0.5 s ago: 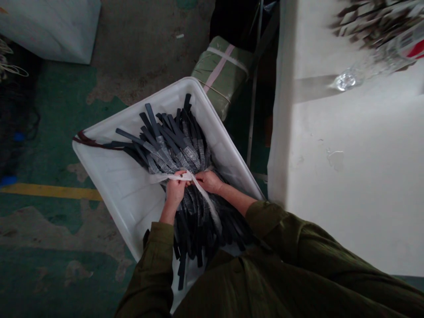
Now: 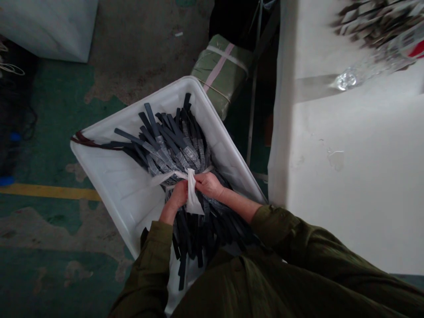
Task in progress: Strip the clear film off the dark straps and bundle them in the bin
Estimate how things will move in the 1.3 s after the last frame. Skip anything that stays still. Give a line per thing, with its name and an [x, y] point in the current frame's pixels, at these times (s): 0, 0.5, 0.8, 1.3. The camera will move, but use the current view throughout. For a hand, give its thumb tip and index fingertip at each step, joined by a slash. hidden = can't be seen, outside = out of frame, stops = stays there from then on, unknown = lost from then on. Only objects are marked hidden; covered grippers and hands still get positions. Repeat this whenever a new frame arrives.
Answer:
right hand: [194, 183]/[193, 187] [201, 186]/[201, 175] [200, 192]/[205, 194] [196, 184]/[193, 181]

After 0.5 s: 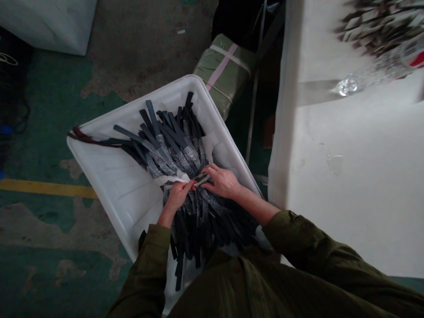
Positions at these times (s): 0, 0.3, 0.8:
right hand: [200, 187]/[201, 175] [200, 192]/[204, 194] [195, 184]/[192, 181]

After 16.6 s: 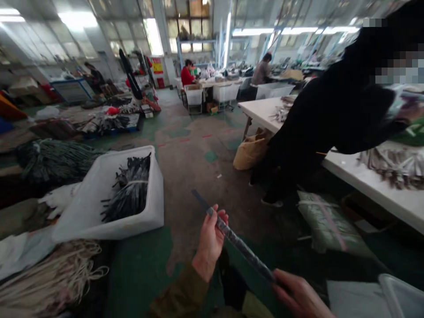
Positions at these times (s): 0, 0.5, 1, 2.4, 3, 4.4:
white cloth tie strip: [136, 183] [136, 183] [136, 183] [127, 184] [135, 189] [134, 188]
single dark strap: [235, 240] [179, 199] [155, 181] [137, 161] [145, 171] [148, 172]
left hand: [215, 214]/[215, 210] [162, 192]/[165, 194] [140, 191]/[140, 191] [132, 182]/[133, 183] [140, 188]/[142, 190] [142, 189]/[142, 188]
right hand: [266, 279]/[273, 291] [207, 199]/[210, 204] [171, 165]/[172, 168] [123, 168]/[127, 171] [138, 185]/[140, 186] [144, 186]/[143, 190]

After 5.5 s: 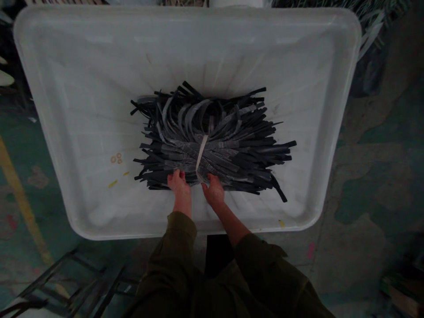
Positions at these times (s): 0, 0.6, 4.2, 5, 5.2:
left hand: [179, 171]/[177, 172] [184, 163]/[181, 162] outside outside outside
right hand: [204, 184]/[207, 176] [208, 184]/[208, 184] outside unknown

